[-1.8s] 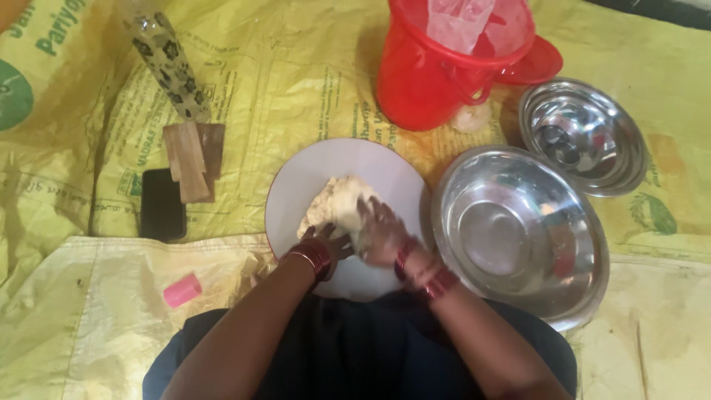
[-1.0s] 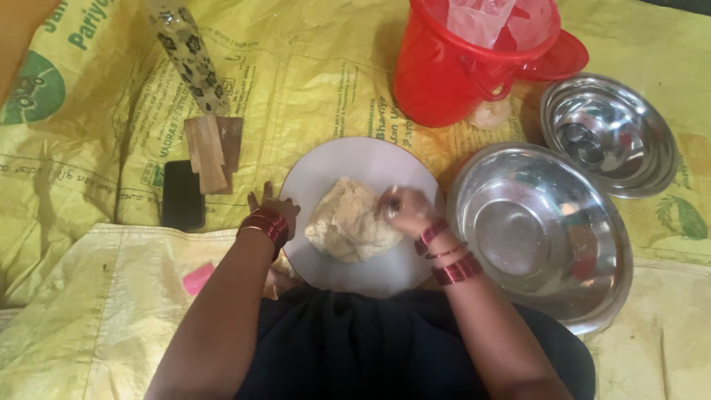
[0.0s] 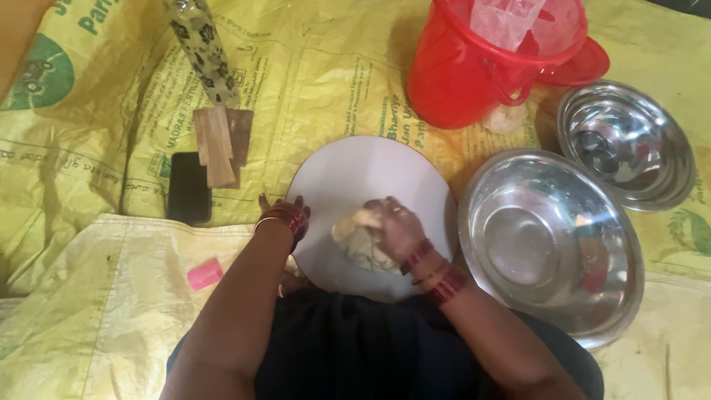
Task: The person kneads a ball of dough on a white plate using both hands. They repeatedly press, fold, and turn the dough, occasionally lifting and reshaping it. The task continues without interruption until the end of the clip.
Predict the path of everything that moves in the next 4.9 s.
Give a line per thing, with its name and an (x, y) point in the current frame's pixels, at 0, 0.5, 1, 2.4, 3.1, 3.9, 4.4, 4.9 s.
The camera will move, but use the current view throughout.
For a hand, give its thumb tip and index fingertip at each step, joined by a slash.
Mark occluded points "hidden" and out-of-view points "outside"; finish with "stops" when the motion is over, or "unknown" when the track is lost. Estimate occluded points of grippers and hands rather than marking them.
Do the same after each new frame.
large ball of pale dough: (368, 238) (382, 187) (365, 211) (361, 217) (363, 208) (366, 210) (357, 221) (393, 191)
left hand: (297, 237)/(309, 211) (300, 221)/(306, 209) (355, 231)/(335, 187) (351, 292)/(376, 244) (343, 281)/(371, 231) (375, 226)/(371, 213) (347, 166)/(336, 154) (332, 175)/(320, 184)
right hand: (367, 226)/(362, 213) (399, 253)/(388, 220) (365, 185)/(368, 173) (359, 203)/(375, 170) (375, 222)/(385, 176) (376, 199)/(394, 168) (324, 263)/(350, 199) (406, 185)/(418, 172)

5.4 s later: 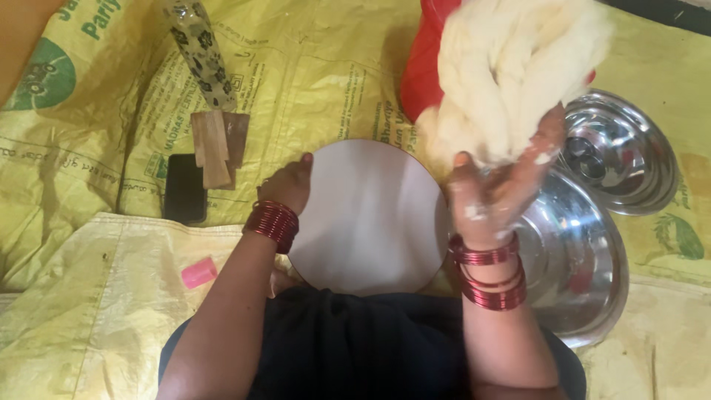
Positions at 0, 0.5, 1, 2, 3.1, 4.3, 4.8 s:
large ball of pale dough: (513, 80) (363, 206) (358, 218) (366, 194) (355, 225) (363, 224) (360, 217)
left hand: (307, 155)/(303, 172) (301, 156)/(299, 166) (347, 187)/(333, 169) (359, 202)/(369, 165) (329, 276)/(349, 232) (346, 297)/(376, 241) (341, 302)/(374, 248)
right hand: (457, 168)/(528, 132) (371, 243)/(361, 238) (368, 187)/(366, 186) (371, 191)/(382, 172) (377, 265)/(377, 229) (355, 207)/(378, 178) (361, 179)/(382, 167)

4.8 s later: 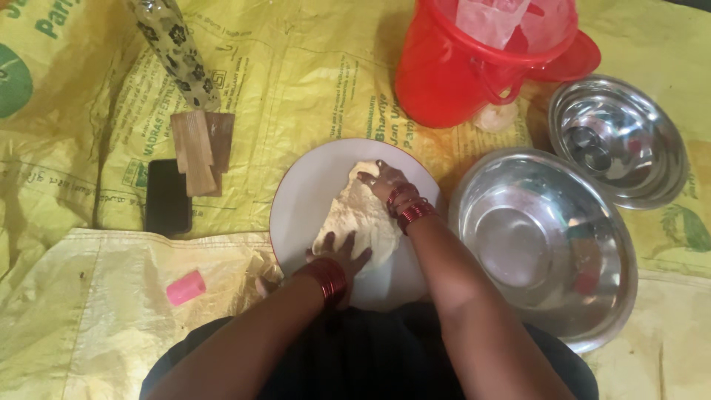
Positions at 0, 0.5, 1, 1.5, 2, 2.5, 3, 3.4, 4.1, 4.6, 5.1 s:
large ball of pale dough: (358, 217) (351, 223) (355, 214) (360, 198) (342, 204) (349, 214) (381, 196) (403, 158) (368, 204) stops
left hand: (340, 311)/(372, 249) (338, 281)/(359, 244) (328, 284)/(353, 240) (337, 285)/(362, 244) (332, 263)/(346, 241) (286, 238)/(287, 231) (288, 249)/(286, 245) (293, 252)/(295, 244) (289, 254)/(300, 243) (296, 250)/(303, 241) (342, 179)/(332, 158)
right hand: (357, 174)/(380, 159) (349, 272)/(369, 201) (357, 211)/(381, 169) (367, 167)/(387, 148) (351, 239)/(365, 181) (338, 251)/(345, 199) (392, 190)/(407, 172) (424, 175)/(450, 134) (371, 252)/(344, 227) (340, 245)/(368, 190) (401, 181)/(417, 168)

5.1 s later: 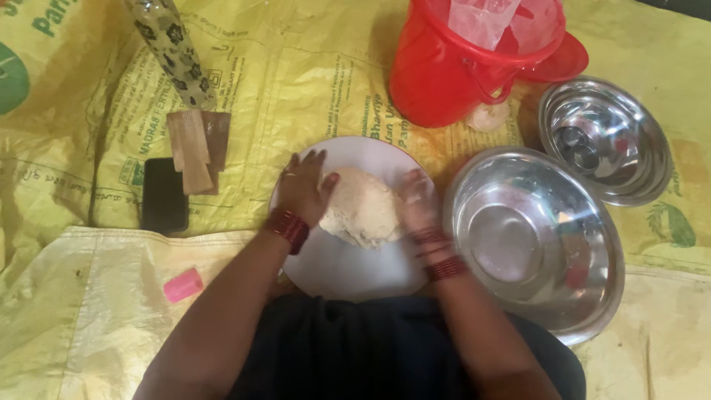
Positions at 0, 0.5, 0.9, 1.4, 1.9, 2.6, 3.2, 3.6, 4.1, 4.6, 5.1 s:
large ball of pale dough: (360, 206) (356, 196) (366, 180) (350, 220) (344, 225) (348, 213) (353, 211) (349, 214) (343, 213) (350, 211) (350, 217)
left hand: (335, 181)/(325, 161) (357, 196)/(355, 171) (365, 143)/(351, 148) (327, 266)/(337, 212) (297, 297)/(333, 249) (310, 221)/(331, 194) (314, 210)/(342, 179) (303, 217)/(336, 184) (310, 270)/(337, 240) (311, 260)/(337, 240) (308, 220)/(315, 185)
right hand: (393, 183)/(408, 171) (352, 207)/(364, 177) (367, 156)/(375, 153) (355, 269)/(363, 217) (353, 264)/(354, 229) (359, 232)/(352, 206) (364, 272)/(345, 242) (389, 222)/(378, 199) (376, 205)/(356, 185) (389, 255)/(376, 222) (387, 249)/(371, 222)

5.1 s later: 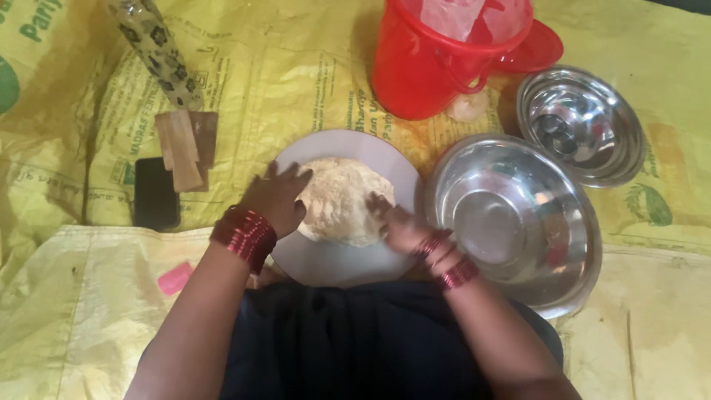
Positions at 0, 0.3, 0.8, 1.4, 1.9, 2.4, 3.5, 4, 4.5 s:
large ball of pale dough: (343, 201) (343, 194) (343, 196) (323, 218) stops
small piece of pale dough: hidden hidden hidden (409, 175) (420, 186) (359, 220) (388, 224) (397, 226) (380, 225)
left hand: (303, 206)/(309, 172) (300, 215)/(289, 178) (303, 221)/(294, 189) (311, 221)/(304, 192) (333, 192)/(347, 171) (287, 171)/(368, 145) (341, 187)/(388, 157) (347, 187)/(391, 168) (312, 174)/(365, 151)
right hand: (381, 235)/(366, 210) (358, 247)/(354, 225) (357, 226)/(350, 213) (437, 183)/(417, 157) (443, 182)/(427, 164) (364, 245)/(369, 178) (393, 191)/(398, 140) (407, 178)/(411, 128) (393, 195)/(395, 138)

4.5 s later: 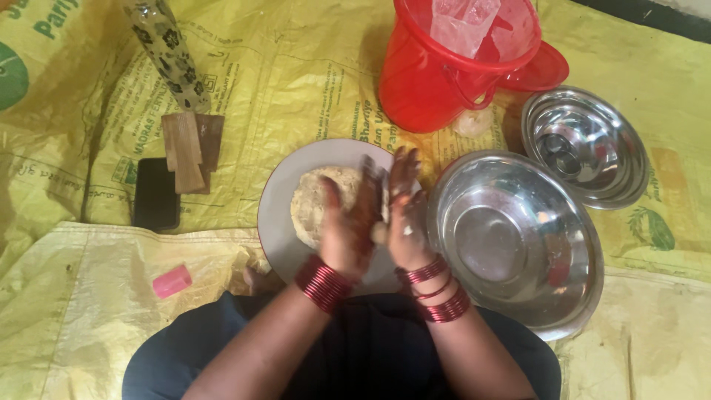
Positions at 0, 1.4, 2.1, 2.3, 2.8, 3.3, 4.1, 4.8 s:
large ball of pale dough: (330, 208) (330, 208) (330, 208) (330, 208) (330, 208) (342, 204) (351, 209) (346, 198)
small piece of pale dough: (379, 232) (361, 216) (361, 217) (398, 195) (395, 184) hidden hidden hidden
left hand: (314, 181)/(367, 161) (325, 162)/(371, 161) (285, 152)/(335, 149) (255, 150)/(325, 131) (258, 147)/(324, 119) (256, 137)/(304, 118) (335, 165)/(322, 131) (353, 201)/(335, 174)
right hand: (393, 203)/(397, 149) (362, 221)/(357, 208) (379, 230)/(383, 210) (402, 223)/(434, 161) (403, 186)/(413, 162) (359, 184)/(369, 160) (523, 133)/(500, 120) (352, 200)/(369, 176)

